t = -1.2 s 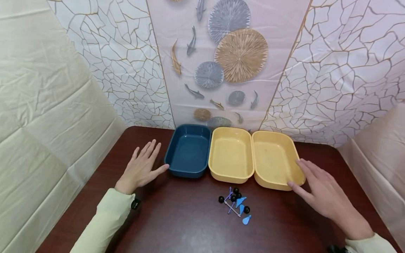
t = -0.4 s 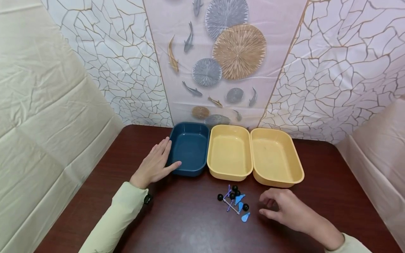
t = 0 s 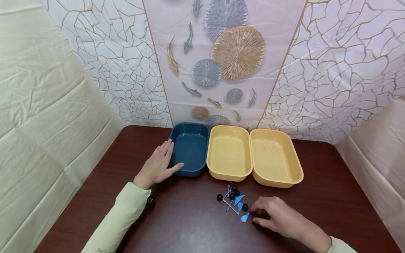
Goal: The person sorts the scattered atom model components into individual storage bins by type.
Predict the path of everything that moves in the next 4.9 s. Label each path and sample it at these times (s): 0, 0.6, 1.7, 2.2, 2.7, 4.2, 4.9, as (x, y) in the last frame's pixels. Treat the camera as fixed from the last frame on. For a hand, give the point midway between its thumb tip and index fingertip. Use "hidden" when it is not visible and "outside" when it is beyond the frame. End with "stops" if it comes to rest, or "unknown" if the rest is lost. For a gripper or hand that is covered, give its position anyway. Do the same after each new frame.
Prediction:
blue teardrop piece: (244, 218) (244, 218) (245, 217) (241, 200) (231, 180) (189, 154) (186, 159)
right hand: (255, 215) (252, 217) (254, 218) (252, 201) (241, 180) (198, 154) (193, 158)

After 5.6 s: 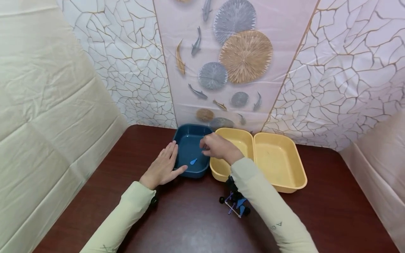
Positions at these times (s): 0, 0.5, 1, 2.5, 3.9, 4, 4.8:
blue teardrop piece: (240, 202) (240, 202) (240, 202) (241, 202) (244, 182) (242, 179) (216, 161)
right hand: (206, 151) (230, 151) (250, 176) (251, 201) (254, 182) (251, 179) (224, 161)

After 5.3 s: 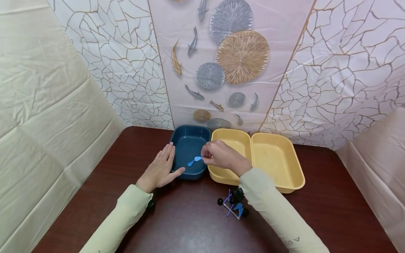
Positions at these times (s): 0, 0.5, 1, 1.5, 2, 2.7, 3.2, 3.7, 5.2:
blue teardrop piece: (198, 159) (189, 157) (185, 158) stops
right hand: (207, 159) (197, 157) (193, 157) (197, 155) (218, 154) (244, 185) (246, 203) (245, 208) (245, 209)

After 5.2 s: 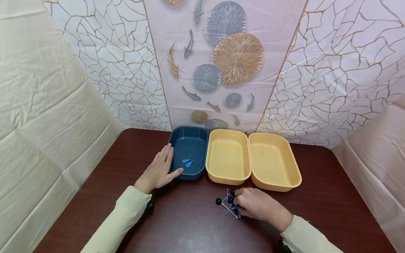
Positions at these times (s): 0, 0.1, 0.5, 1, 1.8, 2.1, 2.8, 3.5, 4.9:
blue teardrop piece: (235, 207) (235, 207) (236, 207) (235, 208) (235, 203) (235, 196) (227, 179) (212, 161) hidden
right hand: (243, 208) (243, 208) (243, 207) (244, 207) (245, 203) (246, 198) (234, 181) (221, 164) (195, 163)

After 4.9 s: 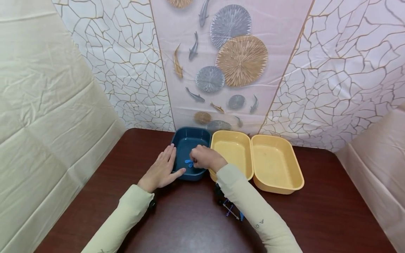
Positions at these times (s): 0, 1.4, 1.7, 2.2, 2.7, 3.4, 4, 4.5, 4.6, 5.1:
blue teardrop piece: (242, 216) (242, 216) (242, 216) (242, 216) (242, 216) (241, 211) (241, 206) (241, 196) (240, 194) (232, 178)
right hand: (198, 164) (238, 181) (245, 197) (248, 208) (246, 216) (246, 214) (246, 209) (246, 200) (246, 197) (235, 182)

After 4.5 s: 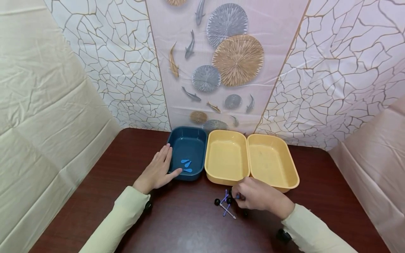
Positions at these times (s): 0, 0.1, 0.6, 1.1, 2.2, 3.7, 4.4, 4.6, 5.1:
blue teardrop piece: (238, 196) (237, 193) (229, 177) (210, 166) (185, 159) (183, 166) stops
black atom ball: (245, 213) (245, 213) (245, 213) (245, 213) (245, 213) (245, 213) (245, 213) (246, 212) (246, 202)
right hand: (243, 200) (242, 197) (232, 182) (212, 170) (187, 164) (247, 195) (249, 211) (248, 213) (249, 203)

